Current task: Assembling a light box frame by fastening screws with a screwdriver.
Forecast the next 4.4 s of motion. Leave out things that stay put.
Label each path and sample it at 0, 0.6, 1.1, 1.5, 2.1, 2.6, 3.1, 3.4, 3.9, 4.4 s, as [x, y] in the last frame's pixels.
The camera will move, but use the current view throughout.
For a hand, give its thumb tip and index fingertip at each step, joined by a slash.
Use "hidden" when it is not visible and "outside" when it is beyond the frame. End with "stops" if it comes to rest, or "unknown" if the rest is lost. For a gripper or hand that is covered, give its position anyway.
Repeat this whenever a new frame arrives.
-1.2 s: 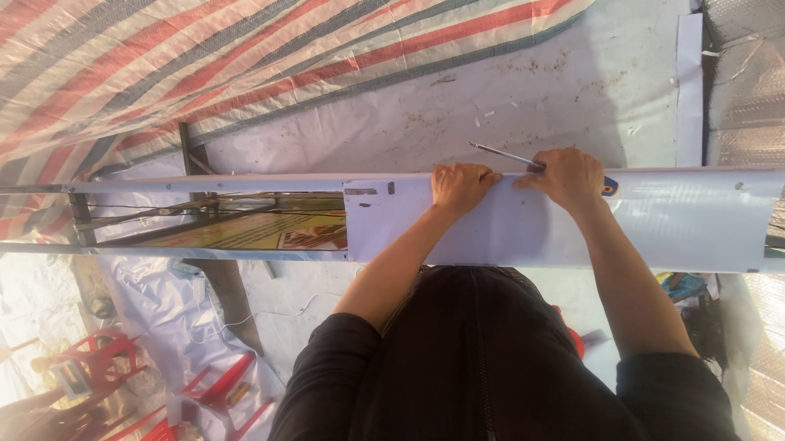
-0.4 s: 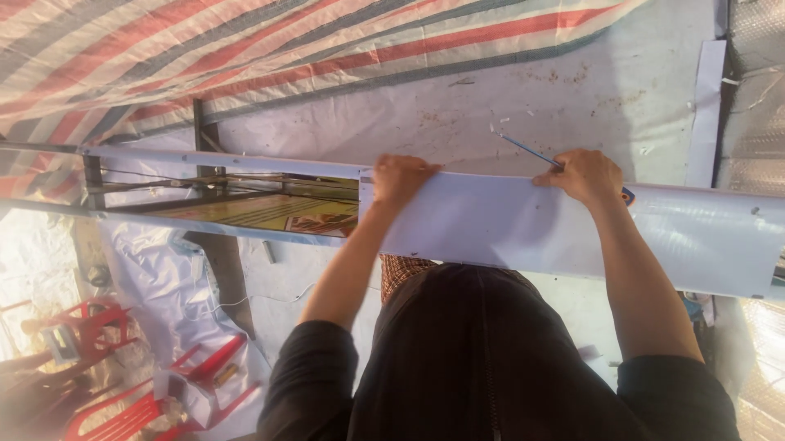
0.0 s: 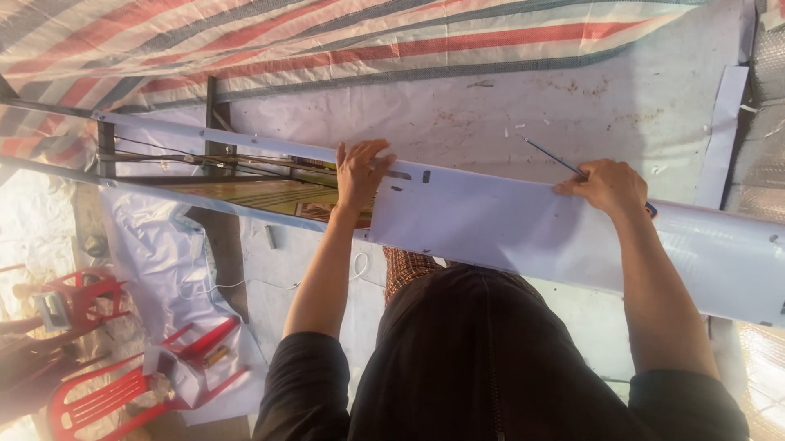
blue-handled screwdriver: [589, 176] [582, 176] [448, 153] [422, 146] [418, 140] [425, 141] [412, 137] [414, 138] [423, 123] [418, 120]
left hand: [393, 156]/[388, 146] [391, 158]/[389, 159] [393, 154]/[391, 155] [397, 157]/[391, 158] [395, 153]/[390, 158] [379, 180]/[382, 151] [393, 163]/[380, 161] [391, 159]/[380, 162] [393, 154]/[374, 160] [393, 158]/[381, 160]
right hand: [552, 189]/[575, 194] [560, 178]/[581, 192] [418, 133]/[404, 113] [399, 117]/[386, 103] [400, 113]/[388, 106] [404, 114]/[396, 106] [394, 116]/[390, 105] [395, 117]/[390, 111] [399, 104]/[392, 97] [401, 107]/[394, 102]

